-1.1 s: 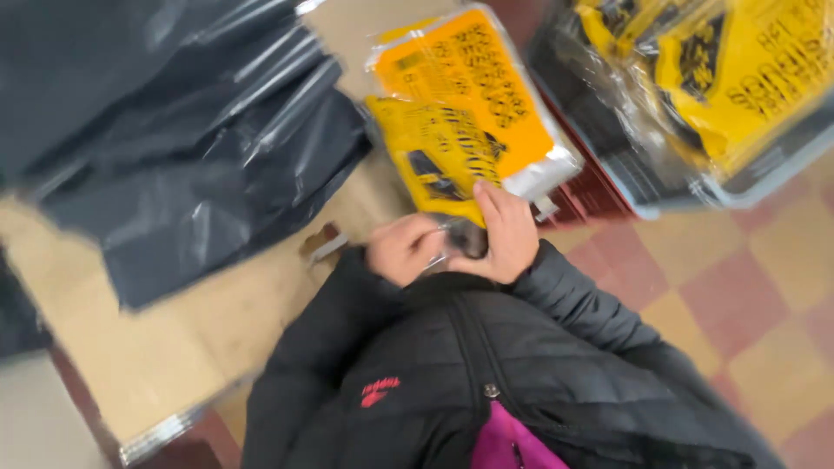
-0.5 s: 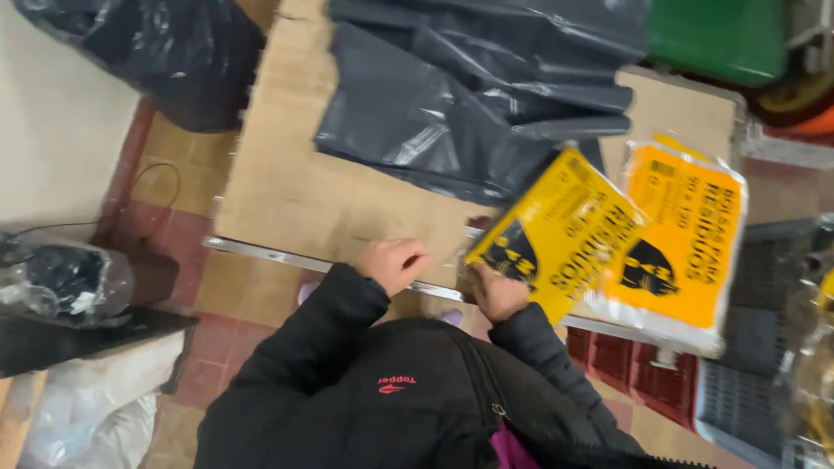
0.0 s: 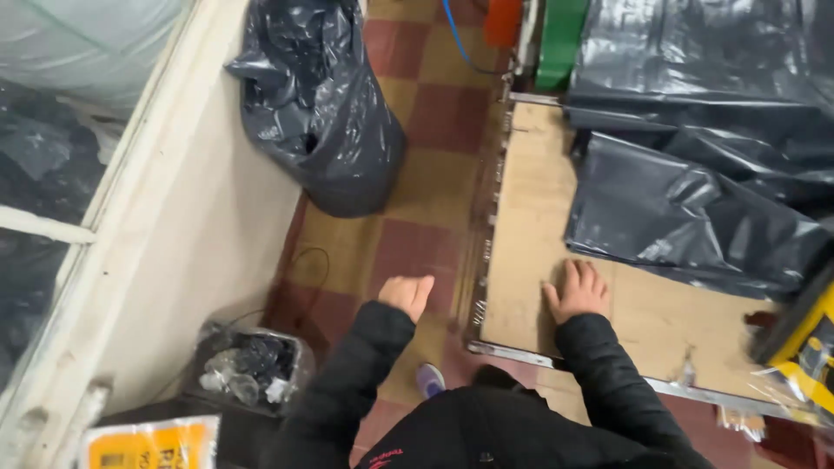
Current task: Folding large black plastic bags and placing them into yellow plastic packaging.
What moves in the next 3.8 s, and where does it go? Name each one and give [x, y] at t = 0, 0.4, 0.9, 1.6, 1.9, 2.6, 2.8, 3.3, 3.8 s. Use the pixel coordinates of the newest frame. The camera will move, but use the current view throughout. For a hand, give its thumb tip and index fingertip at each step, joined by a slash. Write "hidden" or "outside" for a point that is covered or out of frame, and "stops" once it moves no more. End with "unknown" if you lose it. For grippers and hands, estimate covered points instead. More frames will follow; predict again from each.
left hand: [429, 276]/[425, 281] [460, 115]/[453, 114] [511, 6]/outside outside outside [588, 408]/[597, 410] [551, 456]/[555, 453] outside outside
right hand: [542, 281]/[566, 253] [545, 267]/[569, 247] [539, 275]/[564, 259] [530, 262]/[560, 261] [528, 316]/[550, 329] outside outside outside outside

